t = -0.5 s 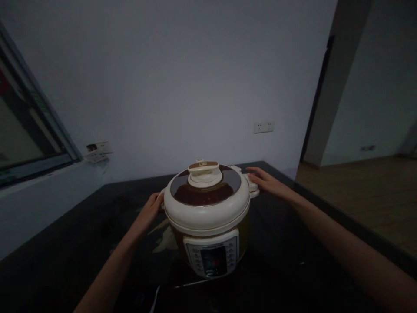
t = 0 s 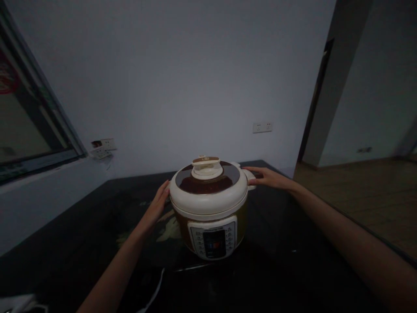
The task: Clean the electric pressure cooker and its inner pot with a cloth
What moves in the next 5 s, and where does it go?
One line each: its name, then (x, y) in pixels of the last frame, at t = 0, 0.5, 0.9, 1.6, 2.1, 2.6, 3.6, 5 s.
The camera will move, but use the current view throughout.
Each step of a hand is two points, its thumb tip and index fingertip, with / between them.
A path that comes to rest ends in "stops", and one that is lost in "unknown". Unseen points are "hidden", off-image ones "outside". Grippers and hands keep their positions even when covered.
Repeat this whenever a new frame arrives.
right hand: (247, 183)/(239, 170) (247, 187)/(247, 167) (247, 186)/(247, 166) (249, 167)/(246, 152) (192, 171)/(189, 164) (190, 168)/(193, 164) stops

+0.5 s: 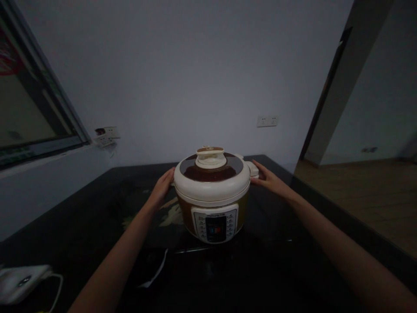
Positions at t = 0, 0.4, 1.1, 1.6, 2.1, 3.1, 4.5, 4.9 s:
left hand: (176, 171)/(179, 168) (177, 175)/(179, 169) (174, 175)/(175, 170) (173, 176)/(171, 169) stops
right hand: (249, 178)/(250, 159) (250, 177)/(250, 158) (253, 158)/(251, 143) (196, 160)/(194, 153) (195, 157)/(197, 154) (194, 155)/(199, 152) (193, 158)/(198, 152) (196, 159)/(198, 154)

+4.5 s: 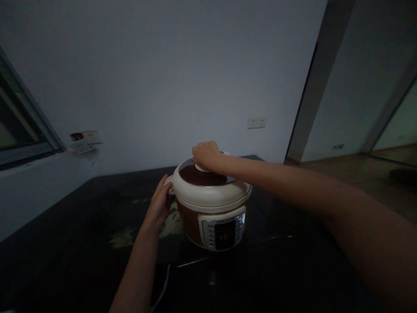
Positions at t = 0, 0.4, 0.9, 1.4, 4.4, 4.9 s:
white and brown hinged cooker lid: (211, 179) (211, 178) (213, 175) (217, 157) (293, 128) (303, 126)
right hand: (193, 161)/(197, 155) (195, 163)/(197, 157) (199, 159)/(201, 154) (208, 138)/(210, 131) (302, 123)/(298, 125) (348, 180)/(333, 173)

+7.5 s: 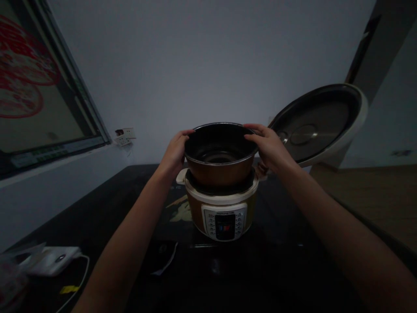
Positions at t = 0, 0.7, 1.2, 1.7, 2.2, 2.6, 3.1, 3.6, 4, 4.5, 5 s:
black inner pot: (221, 155) (279, 203) outside outside outside outside outside outside (267, 312) outside (264, 311)
left hand: (190, 141)/(195, 132) (187, 191)/(186, 146) outside outside/(187, 306) outside/(184, 302) outside/(190, 307) outside/(190, 304) outside/(167, 291) (158, 271)/(163, 253) (156, 272)/(163, 252) (140, 293)/(161, 259)
right hand: (244, 137)/(242, 126) outside/(386, 122) unknown

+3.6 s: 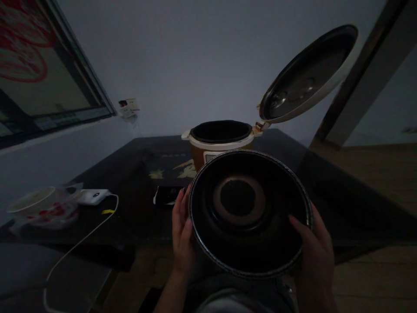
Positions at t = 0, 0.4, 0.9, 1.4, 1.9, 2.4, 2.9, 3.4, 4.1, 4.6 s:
black cloth with white edging: (168, 196) (170, 196) (170, 196) (169, 197) (171, 195) (171, 193) (166, 192) (206, 204) (254, 254) (271, 246)
left hand: (188, 215)/(180, 194) (171, 199)/(174, 190) (170, 203)/(173, 193) (159, 213)/(173, 197) (167, 201)/(173, 190) (170, 195)/(169, 193) (155, 191)/(162, 185) (193, 217)/(204, 197) outside/(267, 251) (302, 309)/(287, 231)
right hand: (288, 211)/(296, 195) (289, 214)/(296, 197) (290, 214)/(295, 198) (289, 213)/(294, 197) (290, 213)/(296, 198) (290, 214)/(295, 198) (289, 212)/(298, 197) (289, 212)/(295, 196) (288, 215)/(292, 197) (280, 216)/(291, 196)

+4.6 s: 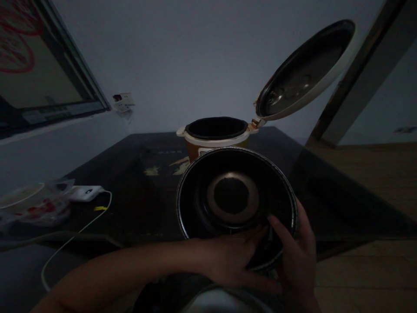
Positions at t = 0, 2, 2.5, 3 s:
black inner pot: (237, 209) (230, 219) stops
black cloth with white edging: (261, 242) hidden (236, 250) (237, 253)

